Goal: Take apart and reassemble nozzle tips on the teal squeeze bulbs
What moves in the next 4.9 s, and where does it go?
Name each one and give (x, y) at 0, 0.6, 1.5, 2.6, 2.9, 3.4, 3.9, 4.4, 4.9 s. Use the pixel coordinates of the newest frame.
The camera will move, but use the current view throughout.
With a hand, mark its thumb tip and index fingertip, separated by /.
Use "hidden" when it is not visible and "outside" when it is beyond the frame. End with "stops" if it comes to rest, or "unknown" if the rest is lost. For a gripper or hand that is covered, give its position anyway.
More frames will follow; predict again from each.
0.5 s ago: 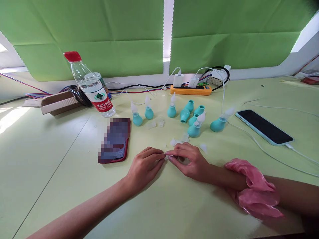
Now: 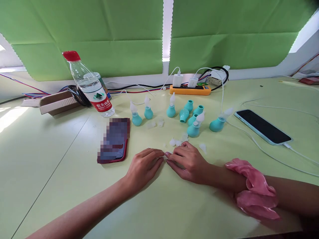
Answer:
teal squeeze bulb: (184, 116) (184, 116) (184, 116) (184, 116) (184, 116) (184, 116) (184, 116) (186, 113) (175, 129)
clear plastic nozzle chamber: (165, 157) (165, 157) (165, 157) (166, 160) (166, 160) (167, 161) (168, 161) (177, 168) (179, 154)
left hand: (162, 159)/(167, 157) (162, 160)/(166, 156) (162, 159)/(167, 155) (168, 166)/(168, 157) (170, 168)/(168, 156) (169, 168)/(167, 161) (169, 167)/(168, 162) (179, 118)/(187, 118) (176, 133)/(176, 124)
right hand: (169, 160)/(168, 159) (172, 160)/(166, 158) (169, 160)/(167, 159) (168, 163)/(168, 157) (168, 163)/(168, 157) (169, 165)/(167, 158) (169, 167)/(167, 158) (175, 172)/(179, 169) (180, 160)/(179, 153)

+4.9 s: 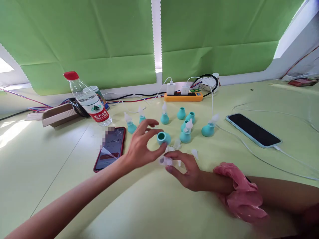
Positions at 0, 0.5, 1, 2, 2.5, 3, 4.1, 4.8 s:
teal squeeze bulb: (163, 138) (156, 165) (150, 172) (152, 175) (153, 173) (147, 171) (147, 174) (146, 168)
clear plastic nozzle chamber: (166, 161) (167, 160) (168, 160) (165, 169) (163, 166) (160, 164) (159, 169) (156, 162)
translucent white nozzle tip: hidden hidden hidden hidden hidden (178, 161) (164, 165) (163, 158)
left hand: (164, 142)/(164, 134) (159, 170)/(159, 160) (156, 173)/(155, 173) (164, 175)/(163, 170) (164, 174)/(162, 164) (159, 170)/(158, 165) (163, 175)/(160, 170) (160, 170)/(156, 165)
right hand: (168, 168)/(166, 161) (165, 166)/(165, 159) (166, 169)/(162, 161) (166, 176)/(159, 170) (158, 171)/(156, 170) (184, 158)/(184, 162) (164, 169)/(166, 169) (167, 156)/(166, 159)

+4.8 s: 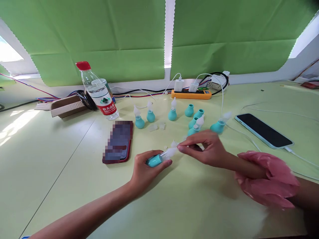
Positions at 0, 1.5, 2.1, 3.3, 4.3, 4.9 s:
teal squeeze bulb: (155, 161) (157, 167) (171, 152) (178, 120) stops
clear plastic nozzle chamber: (165, 156) (168, 163) (182, 140) (180, 113) stops
translucent white nozzle tip: (172, 152) (177, 159) (188, 133) (182, 109) stops
clear plastic nozzle chamber: (162, 125) (162, 125) (162, 125) hidden (165, 152) (169, 153)
small clear plastic cap: (154, 127) (154, 127) (154, 127) (154, 137) hidden hidden
left hand: (171, 163)/(165, 158) (174, 173)/(169, 164) (169, 174)/(168, 145) (156, 165)/(170, 165) (161, 155)/(161, 156) (161, 161)/(166, 163)
right hand: (180, 149)/(178, 152) (175, 167)/(173, 160) (182, 133)/(185, 136) (156, 140)/(154, 135) (174, 154)/(169, 150) (171, 158)/(172, 153)

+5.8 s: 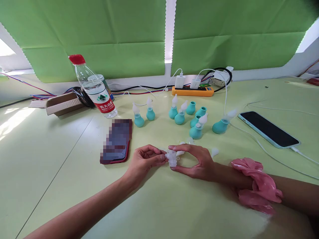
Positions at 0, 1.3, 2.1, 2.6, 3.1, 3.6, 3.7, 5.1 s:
clear plastic nozzle chamber: (172, 159) (173, 153) (174, 155) (169, 161) (166, 161) (163, 158) (164, 158) (168, 159)
left hand: (165, 156)/(160, 155) (168, 171)/(159, 139) (166, 163)/(159, 148) (170, 160)/(171, 158) (173, 165)/(168, 159) (171, 163)/(167, 156) (171, 163)/(168, 154) (174, 166)/(171, 157)
right hand: (174, 167)/(173, 150) (175, 159)/(173, 147) (175, 164)/(176, 148) (173, 170)/(169, 151) (182, 169)/(173, 159) (177, 146)/(172, 145) (178, 145)/(171, 145) (203, 100)/(202, 94)

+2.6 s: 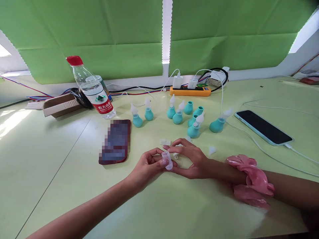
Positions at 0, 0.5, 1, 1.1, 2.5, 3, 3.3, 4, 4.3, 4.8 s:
teal squeeze bulb: (198, 112) (198, 112) (198, 112) (198, 112) (198, 112) (203, 85) (197, 152) (177, 155) (177, 156) (175, 156)
clear plastic nozzle chamber: (167, 160) (165, 160) (162, 157) (163, 157) (166, 158) (161, 156) (156, 154) (155, 152) (163, 153) (164, 155)
left hand: (168, 159)/(170, 157) (171, 164)/(167, 158) (170, 162)/(165, 155) (169, 162)/(166, 153) (172, 165)/(169, 156) (168, 161)/(165, 153) (163, 159)/(158, 150) (163, 157)/(156, 151) (164, 158)/(163, 149) (164, 154)/(167, 152)
right hand: (171, 169)/(167, 150) (180, 167)/(171, 158) (175, 145)/(170, 145) (176, 145)/(170, 145) (200, 100)/(199, 94) (206, 91)/(215, 87) (219, 136)/(201, 132) (170, 158)/(169, 154) (172, 159)/(171, 156) (174, 157)/(172, 155)

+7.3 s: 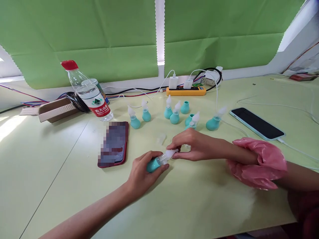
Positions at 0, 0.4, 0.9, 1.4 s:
teal squeeze bulb: (153, 165) (153, 169) (156, 145) (158, 128)
clear plastic nozzle chamber: (163, 159) (163, 162) (162, 133) (158, 120)
translucent white nozzle tip: (171, 153) (170, 158) (165, 124) hidden
left hand: (166, 165)/(162, 158) (164, 169)/(166, 158) (158, 158)/(149, 135) (155, 164)/(161, 152)
right hand: (174, 156)/(169, 155) (173, 161)/(172, 163) (163, 128)/(167, 132) (149, 114)/(155, 110)

